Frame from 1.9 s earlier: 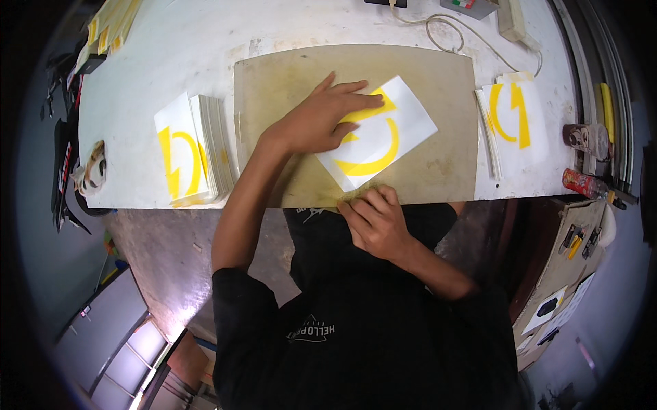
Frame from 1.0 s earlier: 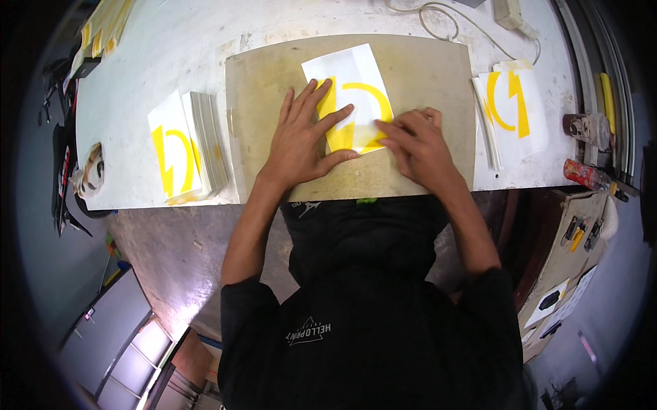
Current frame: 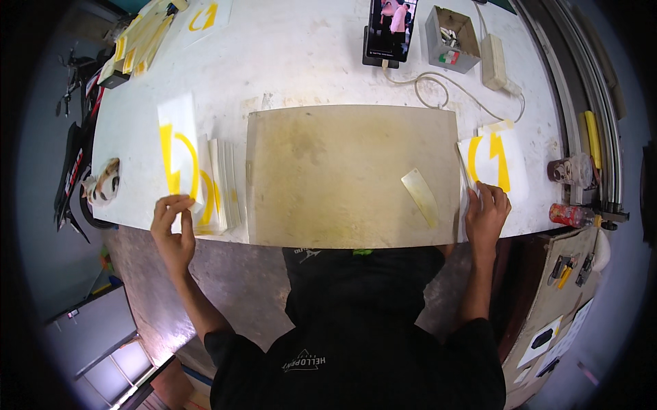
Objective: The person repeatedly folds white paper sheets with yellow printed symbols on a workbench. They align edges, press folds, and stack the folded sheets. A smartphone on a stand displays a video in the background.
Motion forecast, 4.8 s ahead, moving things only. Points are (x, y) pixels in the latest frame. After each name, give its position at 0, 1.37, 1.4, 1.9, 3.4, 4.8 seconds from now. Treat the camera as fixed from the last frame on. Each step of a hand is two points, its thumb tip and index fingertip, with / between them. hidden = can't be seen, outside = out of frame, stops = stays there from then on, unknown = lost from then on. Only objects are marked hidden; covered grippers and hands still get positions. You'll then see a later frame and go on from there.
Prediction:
white sheet with yellow lightning symbol: (180, 152) (199, 183) stops
white sheet with yellow lightning symbol: (493, 162) (365, 222) (366, 225) (368, 233) (352, 171) (351, 183)
left hand: (185, 212)/(190, 203) (309, 199)/(328, 202) (311, 199)/(329, 202) (326, 225)/(334, 209) (323, 195)/(294, 168) (340, 243)/(337, 217)
right hand: (474, 193)/(479, 185) (416, 219)/(418, 217) (419, 220)/(421, 218) (405, 230)/(393, 221) (389, 195)/(393, 188) (404, 236)/(416, 215)

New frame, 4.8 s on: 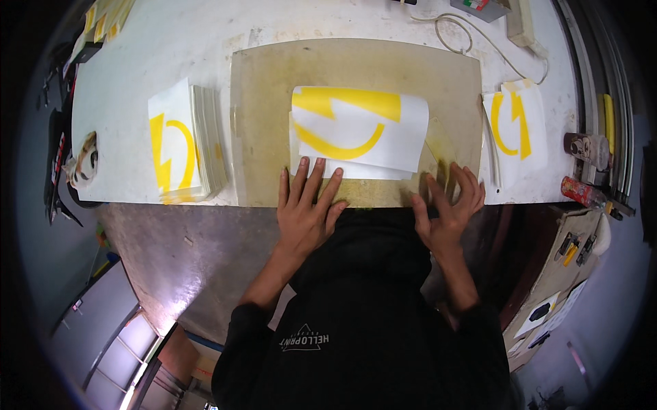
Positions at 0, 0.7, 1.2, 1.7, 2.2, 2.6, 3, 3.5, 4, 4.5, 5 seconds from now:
white sheet with yellow lightning symbol: (358, 131) (354, 118) (354, 117) (357, 120) (355, 123) (355, 123) (356, 131) (355, 142) stops
left hand: (342, 201)/(339, 171) (355, 174)/(351, 141) (356, 172)/(330, 128) (351, 179)/(314, 84) (351, 171)/(322, 84) (329, 158)/(331, 134) (326, 163)/(329, 152) (331, 191)/(332, 173) (330, 192)/(331, 175) (330, 192)/(330, 174) (337, 178)/(332, 171)
right hand: (417, 195)/(432, 172) (358, 138)/(354, 124) (332, 138)/(325, 97) (325, 124)/(325, 82) (387, 161)/(386, 128) (388, 154)/(383, 134) (393, 160)/(387, 152) (385, 189)/(384, 172) (385, 189)/(384, 172) (384, 189)/(383, 172) (376, 176)/(380, 169)

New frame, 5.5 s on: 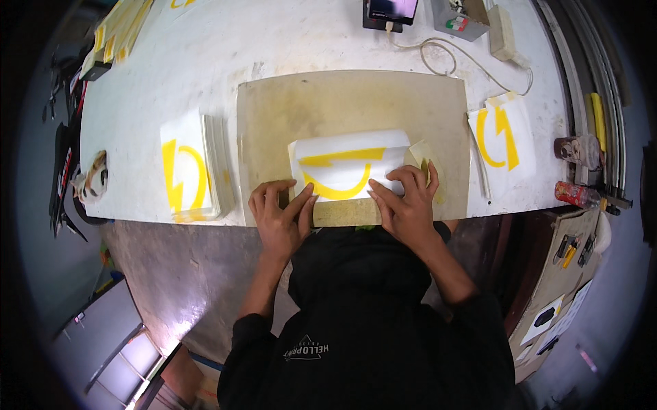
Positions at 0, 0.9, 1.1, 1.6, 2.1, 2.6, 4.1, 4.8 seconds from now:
white sheet with yellow lightning symbol: (349, 166) (344, 166) (345, 166) (351, 165) (353, 164) (350, 164) (354, 150) (355, 144)
translucent yellowish plastic scraper: (426, 164) hidden hidden hidden (440, 180) (369, 173) (376, 229) (368, 179)
left hand: (312, 199)/(312, 187) (337, 202)/(339, 186) (340, 192)/(339, 178) (339, 185)/(323, 143) (349, 190)/(320, 151) (350, 193)/(319, 151) (354, 166)/(350, 133) (350, 195)/(355, 143)
right hand: (377, 195)/(373, 181) (345, 152)/(341, 138) (342, 139)/(347, 135) (361, 171)/(375, 134) (434, 181)/(447, 178) (369, 173)/(366, 160) (391, 237)/(385, 228) (384, 187)/(381, 169)

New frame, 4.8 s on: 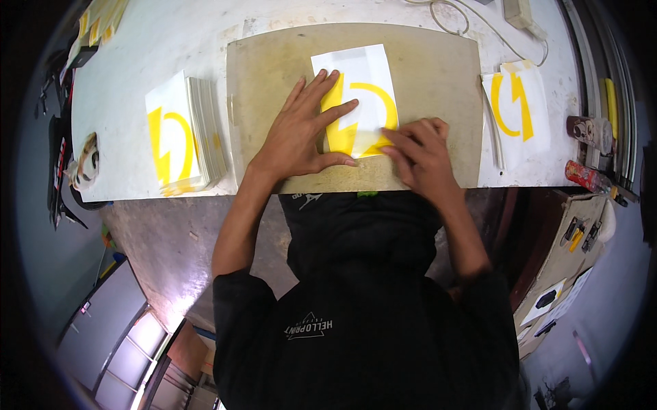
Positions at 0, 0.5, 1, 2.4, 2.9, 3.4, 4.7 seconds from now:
white sheet with yellow lightning symbol: (356, 104) (353, 90) (143, 124) (173, 135) stops
white sheet with yellow lightning symbol: (516, 106) (516, 106) (515, 103) (336, 88) (336, 93) stops
translucent yellowish plastic scraper: (371, 141) (440, 143) (440, 143) (436, 147) (420, 146) (388, 153) (426, 132)
left hand: (351, 159)/(356, 103) (356, 149)/(359, 133) (166, 177)/(169, 165) (360, 138)/(380, 121) (359, 134)/(380, 117) (355, 136)/(378, 122) (354, 130)/(378, 117)
right hand: (388, 150)/(385, 131) (479, 135)/(496, 121) (500, 131)/(502, 123) (437, 152)/(453, 132) (424, 153)/(433, 137) (393, 169)/(396, 152) (431, 142)/(438, 125)

